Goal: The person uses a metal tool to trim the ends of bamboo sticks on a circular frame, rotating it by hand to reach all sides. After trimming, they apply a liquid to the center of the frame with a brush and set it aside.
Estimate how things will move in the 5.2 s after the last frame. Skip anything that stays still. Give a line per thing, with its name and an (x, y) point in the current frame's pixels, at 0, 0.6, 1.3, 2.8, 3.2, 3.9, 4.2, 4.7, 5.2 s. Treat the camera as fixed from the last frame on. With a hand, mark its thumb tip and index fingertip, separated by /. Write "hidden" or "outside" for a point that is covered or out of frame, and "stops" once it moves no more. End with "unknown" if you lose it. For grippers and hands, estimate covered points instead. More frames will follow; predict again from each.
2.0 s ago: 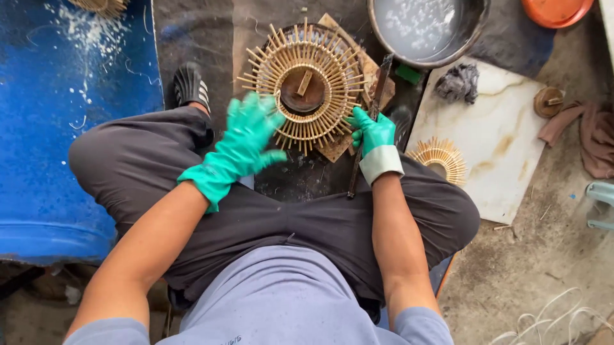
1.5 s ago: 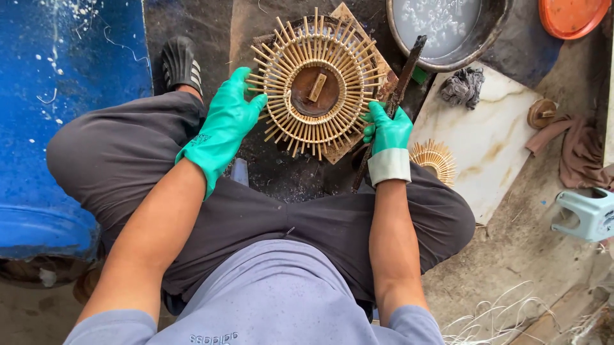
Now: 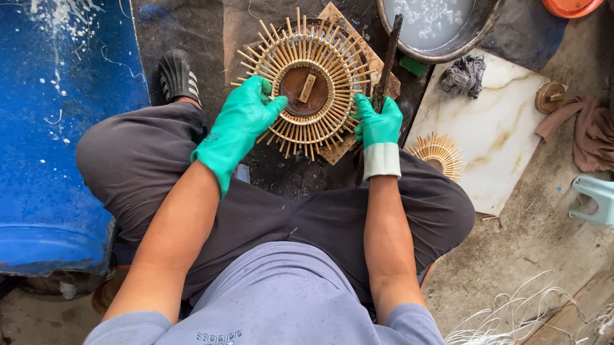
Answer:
round bamboo sunburst frame: (304, 88) (304, 87) (303, 82) (309, 67) stops
long flat metal tool: (379, 99) (378, 102) (374, 107) (397, 182) (401, 185) (412, 180) (392, 195) (348, 169) (356, 185)
brown wooden disc with handle: (304, 91) (304, 89) (316, 84) (324, 70) (325, 77) (330, 81) (332, 83) (328, 80) (327, 79)
left hand: (277, 100)/(269, 94) (272, 95)/(271, 83) (301, 91)/(303, 65) (307, 85)/(313, 59) (308, 83)/(316, 62) (305, 100)/(318, 75) (309, 103)/(311, 56) (312, 100)/(314, 53) (307, 97)/(311, 50)
right hand: (359, 96)/(386, 94) (360, 96)/(365, 103) (358, 101)/(381, 102) (370, 146)/(366, 132) (376, 149)/(374, 138) (380, 151)/(375, 147) (399, 159)/(421, 134) (355, 145)/(347, 135) (366, 159)/(356, 146)

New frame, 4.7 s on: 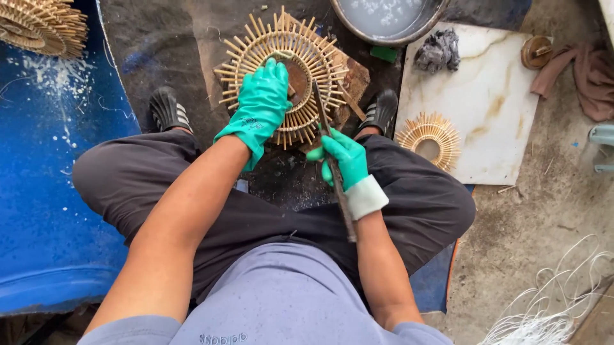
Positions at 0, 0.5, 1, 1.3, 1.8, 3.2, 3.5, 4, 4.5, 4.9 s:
round bamboo sunburst frame: (283, 79) (281, 79) (283, 85) (284, 82) (285, 85) (283, 93) (281, 95) (279, 93) stops
long flat metal tool: (333, 161) (344, 176) (348, 176) (338, 177) (348, 183) (338, 166) (335, 164) (344, 166) (343, 161) (329, 162)
brown wooden disc with handle: (291, 81) (290, 80) (293, 88) (293, 85) (295, 89) (291, 96) (290, 97) (289, 94) stops
left hand: (291, 105)/(281, 61) (286, 103)/(278, 60) (280, 90)/(284, 62) (294, 109)/(280, 65) (292, 111)/(285, 67) (282, 105)/(287, 79) (286, 101)/(280, 82) (280, 105)/(284, 84) (282, 107)/(278, 77) (277, 105)/(272, 73)
right hand: (333, 137)/(326, 129) (347, 148)/(337, 138) (347, 150)/(335, 140) (347, 132)/(339, 121) (356, 149)/(344, 140) (336, 145)/(326, 135) (328, 145)/(320, 134) (353, 140)/(347, 128) (341, 139)/(336, 128) (322, 140)/(313, 132)

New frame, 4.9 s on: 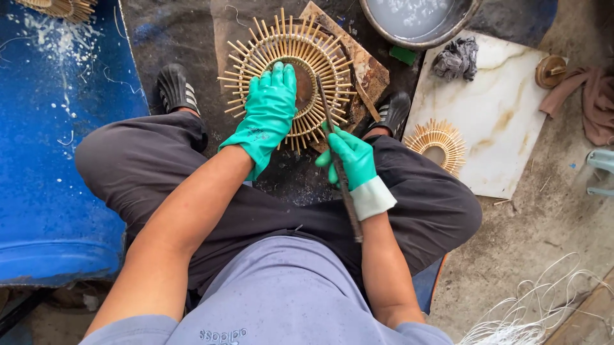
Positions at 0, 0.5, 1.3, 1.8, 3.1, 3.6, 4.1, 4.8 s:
round bamboo sunburst frame: (287, 82) (286, 80) (283, 78) (287, 66) (295, 69) (301, 79) (295, 96) (300, 90)
long flat metal tool: (339, 160) (345, 162) (349, 164) (409, 156) (433, 148) (395, 127) (360, 99) (357, 87)
brown wooden disc with handle: (297, 84) (296, 83) (292, 81) (296, 69) (303, 73) (301, 81) (295, 98) (303, 94)
left hand: (288, 95)/(286, 61) (292, 109)/(286, 63) (290, 106)/(290, 62) (299, 107)/(297, 48) (308, 112)/(308, 56) (270, 105)/(266, 74) (263, 112)/(256, 90) (286, 108)/(271, 69)
right hand: (335, 137)/(325, 128) (357, 141)/(348, 129) (342, 135)/(333, 127) (368, 136)/(365, 120) (391, 136)/(371, 134) (382, 108)/(382, 110) (356, 99)/(368, 88) (331, 79)/(338, 78)

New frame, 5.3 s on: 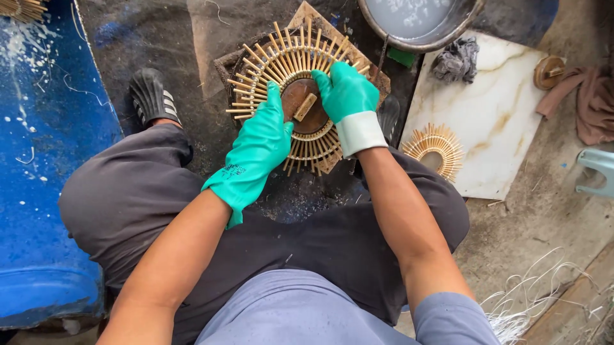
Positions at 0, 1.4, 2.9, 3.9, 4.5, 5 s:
round bamboo sunburst frame: (300, 99) (303, 104) (294, 99) (284, 95) (281, 101) (293, 100)
brown wooden disc with handle: (304, 105) (306, 111) (295, 102) (286, 99) (287, 107) (293, 105)
left hand: (288, 126)/(267, 84) (292, 135)/(265, 86) (257, 109)/(253, 102) (260, 115)/(245, 91) (263, 109)/(254, 91) (241, 96)/(243, 85)
right hand: (314, 76)/(335, 83) (309, 72)/(332, 84) (371, 33)/(371, 48) (328, 47)/(342, 51) (268, 83)/(290, 75) (336, 28)/(342, 28)

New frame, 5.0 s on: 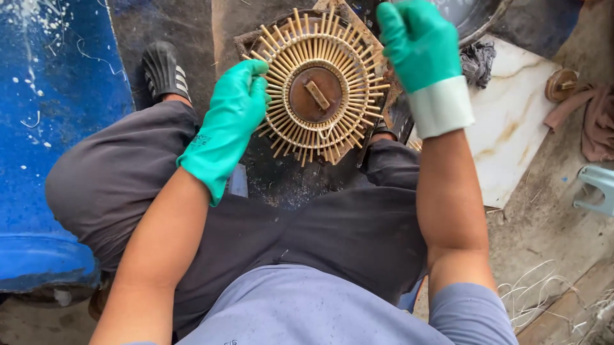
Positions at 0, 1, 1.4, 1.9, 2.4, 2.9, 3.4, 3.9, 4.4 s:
round bamboo sunburst frame: (316, 89) (313, 80) (322, 100) (348, 104) (305, 78) (303, 79) (300, 81) (291, 81) (291, 69)
brown wooden disc with handle: (316, 95) (312, 84) (325, 103) (349, 137) (306, 82) (304, 83) (300, 86) (298, 84) (298, 73)
left hand: (264, 80)/(267, 69) (339, 161)/(343, 110) (318, 134)/(332, 106) (274, 137)/(266, 86) (251, 91)/(248, 66) (251, 95)/(248, 78) (250, 74)/(221, 43) (307, 109)/(288, 62) (294, 105)/(293, 61)
right hand: (375, 15)/(380, 16) (382, 36)/(404, 58) (451, 70)/(456, 89) (429, 107)/(416, 86) (351, 85)/(373, 87) (350, 82)/(378, 81) (358, 90)/(387, 92) (379, 59)/(401, 57) (377, 58)/(401, 50)

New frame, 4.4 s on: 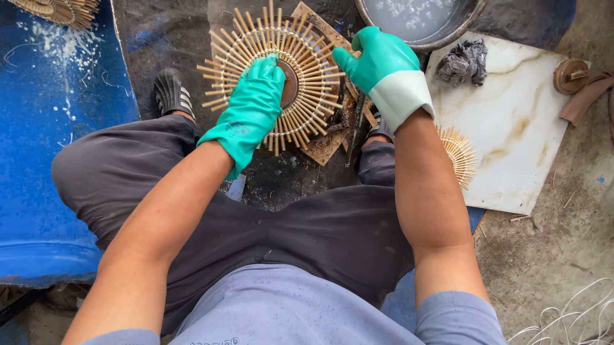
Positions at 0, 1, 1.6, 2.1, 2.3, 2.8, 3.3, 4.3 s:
round bamboo sunburst frame: (273, 80) (290, 77) (281, 75) (265, 69) (275, 77) (295, 89) (290, 94) (279, 118)
brown wooden disc with handle: (280, 83) (298, 79) (286, 78) (287, 70) (283, 77) (298, 92) (291, 97) (283, 121)
left hand: (280, 113)/(274, 73) (299, 93)/(301, 82) (291, 95)/(284, 60) (250, 61)/(252, 37) (197, 42)/(221, 36) (239, 84)/(238, 87) (243, 94)/(226, 82) (282, 82)/(270, 65)
right hand: (338, 55)/(362, 46) (347, 87)/(376, 90) (374, 49)/(396, 54) (368, 50)/(391, 26) (371, 58)/(359, 61) (353, 74)/(356, 79) (380, 26)/(381, 27) (306, 85)/(323, 91)

